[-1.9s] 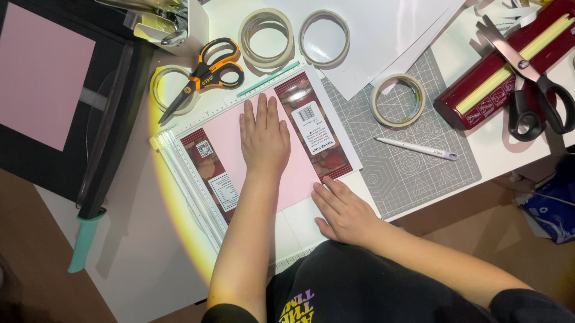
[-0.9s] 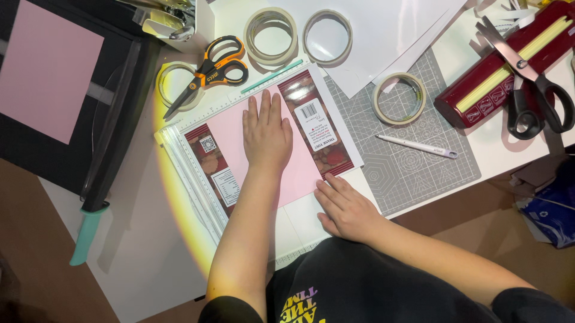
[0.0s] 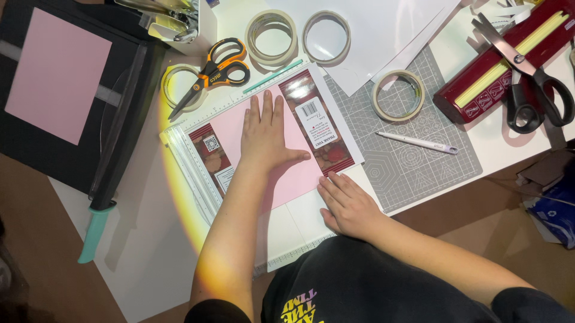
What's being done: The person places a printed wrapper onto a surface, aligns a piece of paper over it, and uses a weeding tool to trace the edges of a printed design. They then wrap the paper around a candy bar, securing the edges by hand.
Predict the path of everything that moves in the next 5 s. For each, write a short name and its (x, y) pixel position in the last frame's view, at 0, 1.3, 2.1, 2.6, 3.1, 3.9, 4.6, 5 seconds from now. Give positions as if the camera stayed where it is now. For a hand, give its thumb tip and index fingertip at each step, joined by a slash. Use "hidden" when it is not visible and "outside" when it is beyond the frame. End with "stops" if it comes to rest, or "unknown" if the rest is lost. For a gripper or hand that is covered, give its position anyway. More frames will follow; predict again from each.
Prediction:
white pen-shaped weeding tool: (417, 142) (417, 142) (398, 127) (334, 87) (306, 100) (307, 110) (324, 140) (341, 173)
right hand: (321, 208)/(317, 186) (314, 183)/(334, 149) (397, 145)/(400, 124) (309, 88)/(314, 86) (288, 96)/(292, 90) (292, 105)/(298, 100) (306, 133)/(312, 129) (324, 168)/(328, 163)

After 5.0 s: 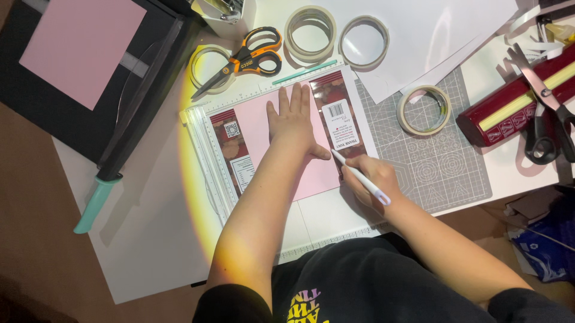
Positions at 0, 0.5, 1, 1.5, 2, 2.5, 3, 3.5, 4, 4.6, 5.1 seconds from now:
dark red printed wrapper sheet: (292, 138) (292, 138) (292, 138) (292, 138) (292, 138) (292, 138) (292, 138) (289, 142) (290, 141) (291, 151) (295, 149)
white pen-shaped weeding tool: (361, 177) (378, 211) (343, 120) (330, 108) (357, 161) (418, 151) (417, 154) hidden hidden hidden (421, 157)
left hand: (331, 160)/(303, 89) (332, 161)/(304, 90) (330, 162)/(304, 90) (328, 160)/(302, 90) (330, 160)/(302, 89) (330, 161)/(304, 90) (330, 164)/(305, 95) (324, 160)/(306, 125) (329, 151)/(308, 127) (330, 146)/(316, 125) (321, 150)/(314, 131)
right hand: (344, 169)/(349, 165) (357, 204)/(360, 198) (329, 113)/(332, 102) (317, 101)/(319, 91) (337, 155)/(336, 151) (405, 160)/(426, 148) (408, 145)/(413, 142) (353, 123)/(367, 98) (354, 125)/(353, 123) (371, 105)/(332, 132) (315, 84)/(323, 89)

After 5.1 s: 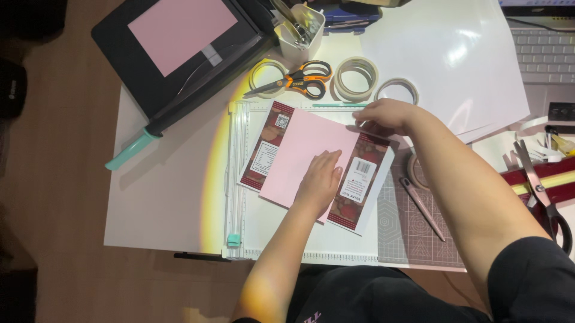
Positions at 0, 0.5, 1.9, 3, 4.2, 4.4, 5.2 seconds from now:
pink paper sheet: (308, 165) (319, 162) (343, 172) (329, 161) (322, 159) stops
dark red printed wrapper sheet: (316, 165) (325, 165) (339, 174) (332, 159) (321, 158) stops
left hand: (341, 169)/(340, 152) (308, 177)/(292, 160) (306, 153)/(304, 132) (327, 155)/(321, 131) (304, 151)/(290, 127) (300, 148)/(280, 126) (296, 133)/(272, 113)
right hand: (353, 115)/(358, 123) (354, 148)/(349, 143) (378, 200)/(378, 198) (338, 206)/(330, 212) (334, 173)/(345, 148) (333, 171)/(343, 148) (330, 170)/(341, 146)

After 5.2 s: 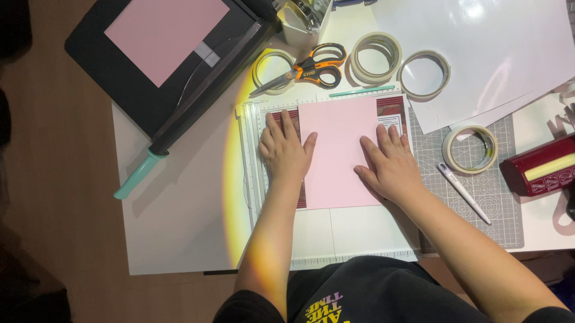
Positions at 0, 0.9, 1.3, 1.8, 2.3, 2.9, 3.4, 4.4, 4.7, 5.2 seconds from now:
left hand: (314, 132)/(283, 113) (297, 130)/(271, 113) (311, 162)/(282, 149) (324, 183)/(292, 165) (321, 180)/(288, 165) (311, 129)/(275, 116) (310, 125)/(274, 114) (328, 212)/(290, 194) (361, 158)/(340, 128) (358, 149)/(336, 123)
right hand: (356, 167)/(363, 138) (356, 166)/(363, 138) (356, 165)/(364, 137) (357, 165)/(365, 138) (350, 163)/(355, 133) (351, 163)/(355, 133) (351, 160)/(356, 131) (351, 163)/(356, 130) (354, 161)/(356, 131) (363, 158)/(360, 130)

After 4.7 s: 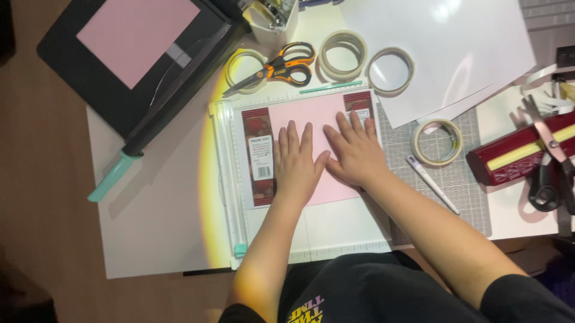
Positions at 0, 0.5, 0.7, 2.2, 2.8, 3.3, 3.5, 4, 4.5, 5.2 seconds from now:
left hand: (328, 153)/(308, 125) (327, 145)/(305, 120) (320, 142)/(299, 119) (332, 136)/(321, 110) (339, 130)/(334, 105) (324, 123)/(300, 101) (322, 122)/(300, 101) (314, 123)/(290, 103) (281, 120)/(247, 113) (301, 123)/(269, 100)
right hand: (324, 157)/(326, 127) (333, 153)/(330, 126) (335, 150)/(335, 124) (327, 157)/(328, 128) (336, 149)/(342, 118) (332, 149)/(340, 117) (332, 148)/(331, 120) stops

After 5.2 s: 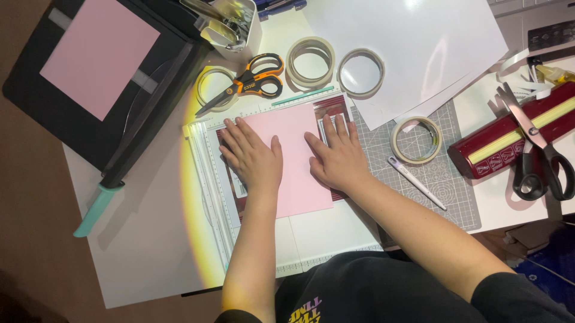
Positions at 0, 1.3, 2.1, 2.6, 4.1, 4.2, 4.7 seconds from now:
left hand: (274, 138)/(238, 121) (307, 140)/(303, 116) stops
right hand: (313, 159)/(306, 134) (311, 157)/(309, 130) (312, 158)/(309, 130) (312, 158)/(309, 130) (311, 157)/(308, 130) (311, 156)/(308, 129) (330, 147)/(325, 134)

